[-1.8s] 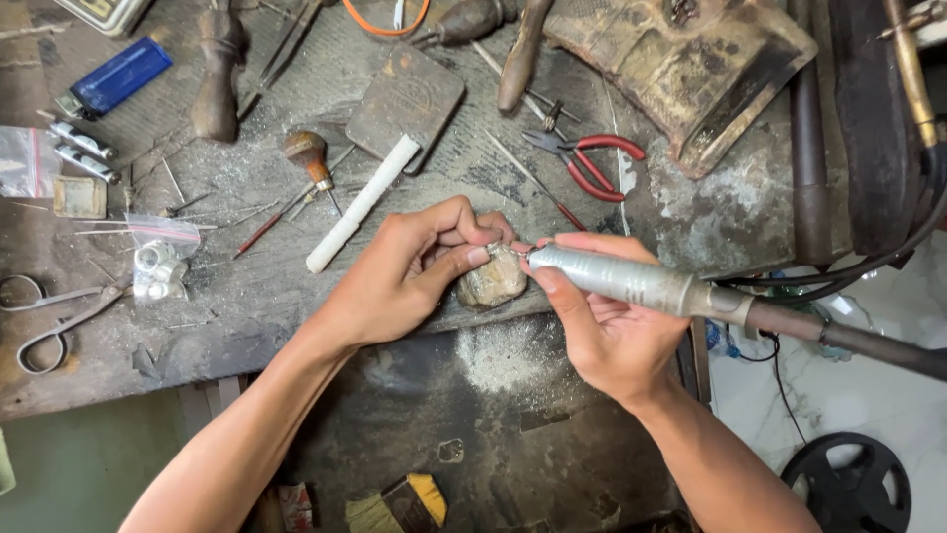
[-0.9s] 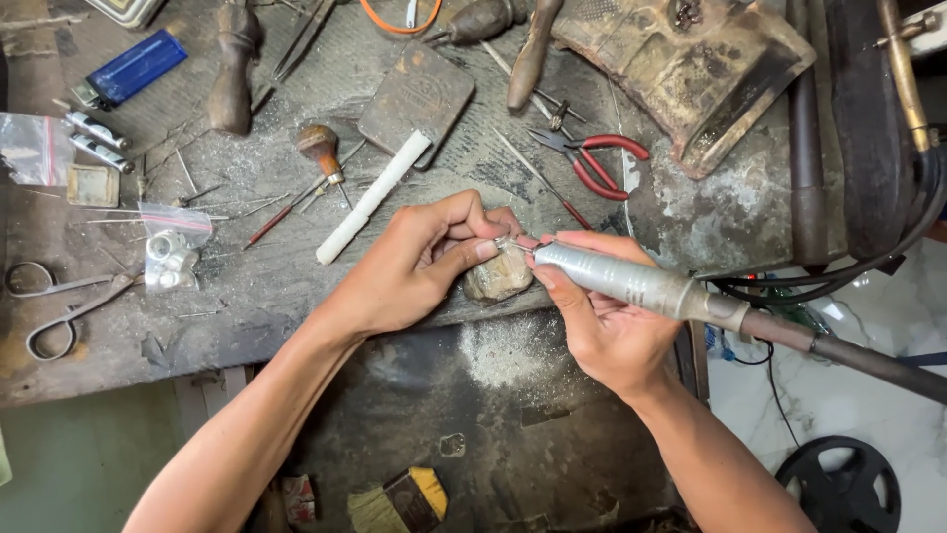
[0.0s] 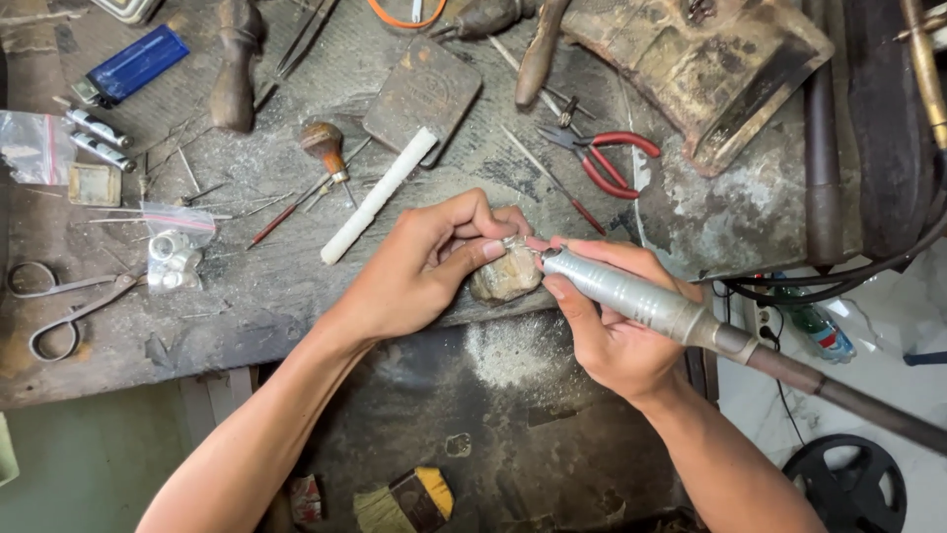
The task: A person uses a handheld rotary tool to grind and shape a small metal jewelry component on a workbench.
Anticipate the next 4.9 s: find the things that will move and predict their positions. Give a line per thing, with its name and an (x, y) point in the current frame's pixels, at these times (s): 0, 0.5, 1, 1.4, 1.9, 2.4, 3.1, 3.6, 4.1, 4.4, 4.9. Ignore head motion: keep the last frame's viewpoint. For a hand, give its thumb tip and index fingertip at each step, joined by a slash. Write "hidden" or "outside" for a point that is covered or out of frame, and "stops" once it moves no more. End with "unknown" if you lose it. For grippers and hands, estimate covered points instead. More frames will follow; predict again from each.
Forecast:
silver rotary tool handpiece: (627, 295) (630, 286) (642, 287) (634, 288) (627, 291) (629, 286) (643, 289) (647, 280) (643, 277) (639, 276) (635, 272)
small silver ring: (512, 241) (511, 241) (509, 241) (507, 242) (508, 243) (508, 240) (507, 233) (500, 219) stops
left hand: (501, 241)/(480, 251) (500, 241)/(483, 251) (500, 239)/(487, 249) (499, 239)/(490, 249) (501, 242)/(486, 255) (502, 240)/(484, 250) (500, 235)/(519, 221) (501, 229)/(506, 210) (496, 218)/(502, 209) (491, 211)/(500, 210) (479, 202)/(500, 204)
right hand: (548, 283)/(572, 249) (545, 274)/(568, 240) (557, 279)/(577, 247) (557, 280)/(574, 249) (542, 282)/(562, 245) (548, 279)/(568, 243) (567, 282)/(581, 248) (576, 278)/(587, 244) stops

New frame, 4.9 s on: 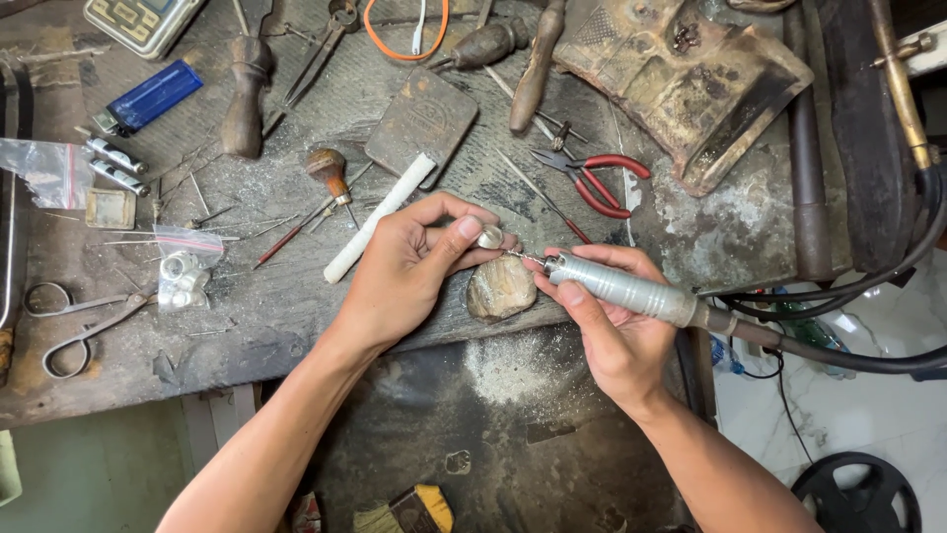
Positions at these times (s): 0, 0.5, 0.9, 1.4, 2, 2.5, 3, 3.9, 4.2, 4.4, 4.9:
small silver ring: (490, 237) (501, 249) (503, 252) (494, 249) (496, 248) (477, 268) (461, 286) stops
left hand: (475, 223)/(495, 225) (493, 243)/(506, 226) (503, 266)/(495, 207) (499, 265)/(489, 220) (492, 256)/(487, 234) (475, 267)/(474, 253) (525, 403)/(517, 374) (518, 388)/(518, 359) (525, 355)/(478, 264) (537, 383)/(503, 335) (534, 388)/(508, 316)

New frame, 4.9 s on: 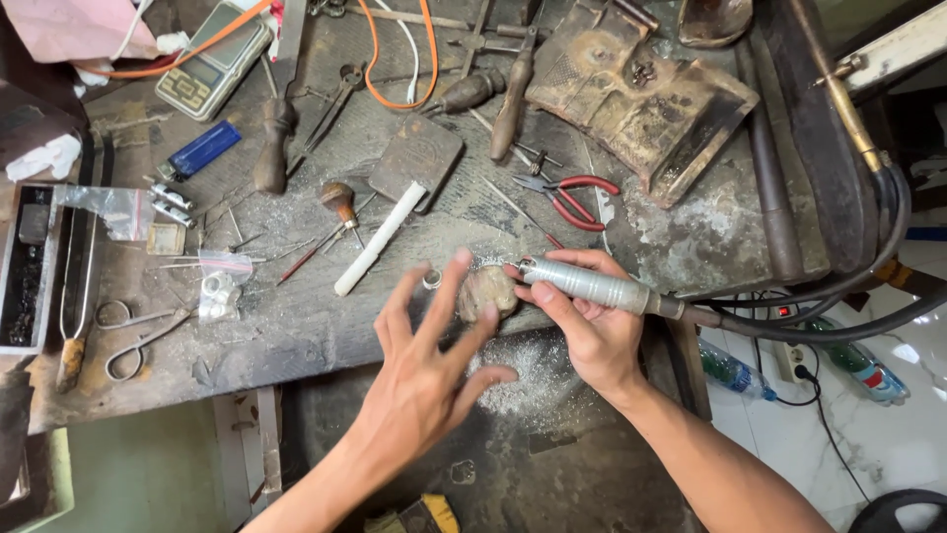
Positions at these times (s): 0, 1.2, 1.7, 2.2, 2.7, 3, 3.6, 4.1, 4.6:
silver rotary tool handpiece: (592, 284) (590, 284) (590, 283) (594, 283) (592, 282) (591, 283) (588, 306) stops
white wax stick: (380, 238) (380, 238) (380, 238) (380, 238) (380, 238) (380, 238) (470, 275) (471, 277) (366, 245)
left hand: (517, 377)/(490, 312) (512, 381)/(514, 344) (509, 401)/(452, 422) (464, 416)/(498, 402) (500, 392)/(453, 422) (393, 292)/(404, 233) (479, 283)/(478, 252) (481, 289)/(478, 260) (376, 248)/(365, 229)
right hand: (537, 290)/(546, 264) (537, 289)/(546, 263) (537, 289)/(546, 263) (539, 287)/(550, 262) (538, 288)/(550, 262) (540, 289)/(551, 263) (530, 312)/(539, 281) stops

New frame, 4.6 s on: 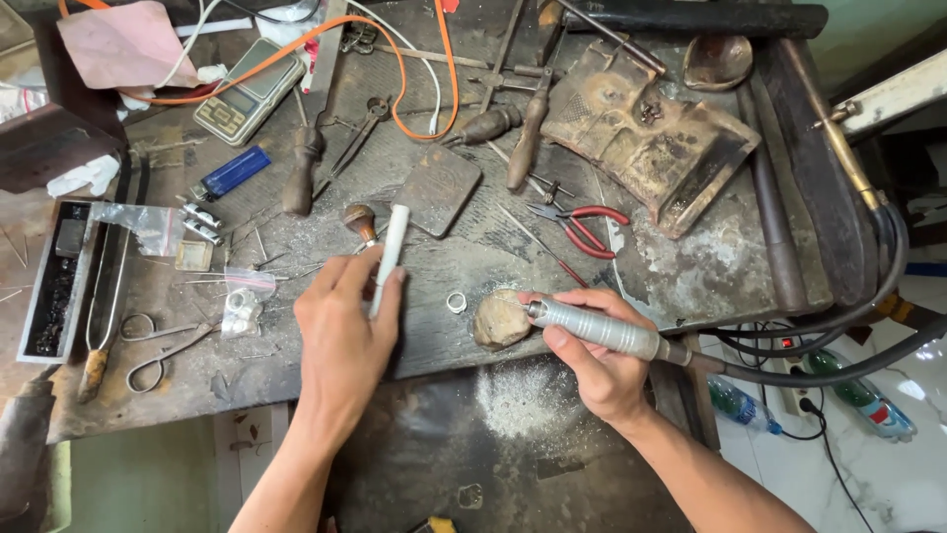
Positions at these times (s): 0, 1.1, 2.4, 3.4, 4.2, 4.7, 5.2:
silver rotary tool handpiece: (599, 327) (602, 322) (633, 303) (618, 309) stops
small silver ring: (456, 302) (456, 302) (508, 289) stops
white wax stick: (386, 268) (333, 252) stops
left hand: (396, 271)/(386, 252) (428, 301)/(431, 283) (503, 293)/(508, 289) (507, 296)/(502, 295) (511, 298)/(501, 299) stops
right hand: (545, 331)/(551, 301) (549, 323)/(553, 294) (599, 303)/(604, 274) (568, 301)/(581, 282) (552, 297)/(565, 280) stops

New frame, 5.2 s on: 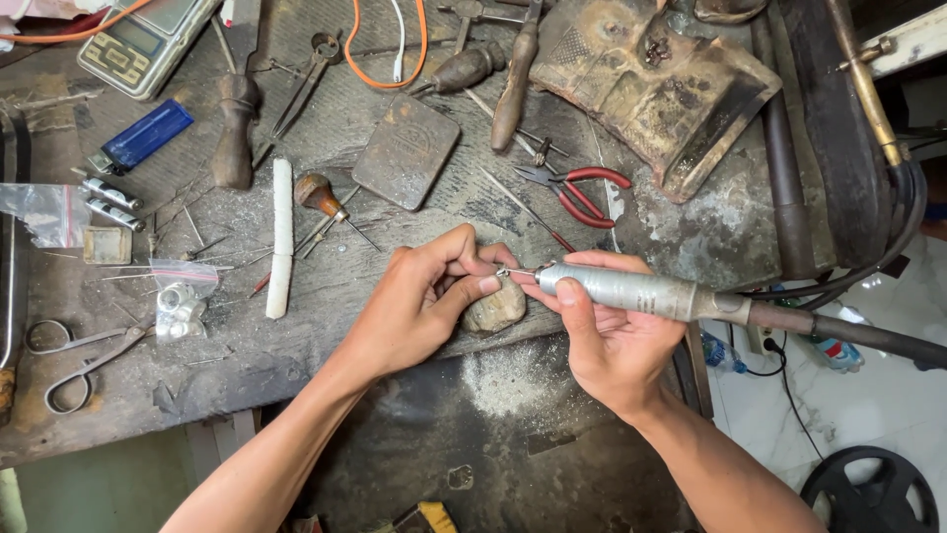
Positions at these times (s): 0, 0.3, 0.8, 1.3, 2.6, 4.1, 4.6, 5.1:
silver rotary tool handpiece: (621, 290) (623, 289) (620, 290) (620, 292) (620, 290) (618, 292) (617, 295) (658, 302)
left hand: (500, 282)/(483, 286) (499, 282)/(483, 286) (499, 278)/(486, 285) (499, 281)/(484, 286) (499, 282)/(484, 286) (498, 280)/(486, 285) (501, 276)/(486, 281) (494, 273)/(464, 280)
right hand: (553, 285)/(558, 259) (554, 282)/(560, 259) (551, 284)/(560, 260) (550, 284)/(556, 261) (549, 283)/(558, 259) (546, 287)/(558, 263) (542, 290)/(558, 266) (584, 297)/(600, 265)

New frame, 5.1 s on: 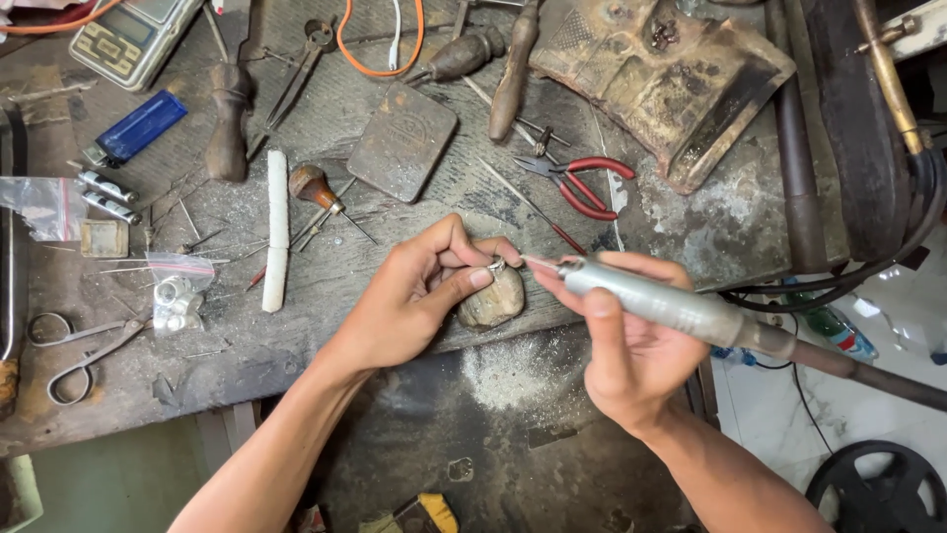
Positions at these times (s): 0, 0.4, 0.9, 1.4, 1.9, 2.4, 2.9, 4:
silver rotary tool handpiece: (657, 301) (656, 298) (629, 291) (616, 286) (613, 282) (611, 289) (634, 282) (627, 265)
right hand: (581, 295)/(598, 262) (592, 296)/(626, 261) (565, 292)/(590, 262) (550, 289)/(576, 263) (538, 284)/(555, 249) (536, 289)/(553, 256) (557, 280)/(575, 249) (568, 270)/(575, 240)

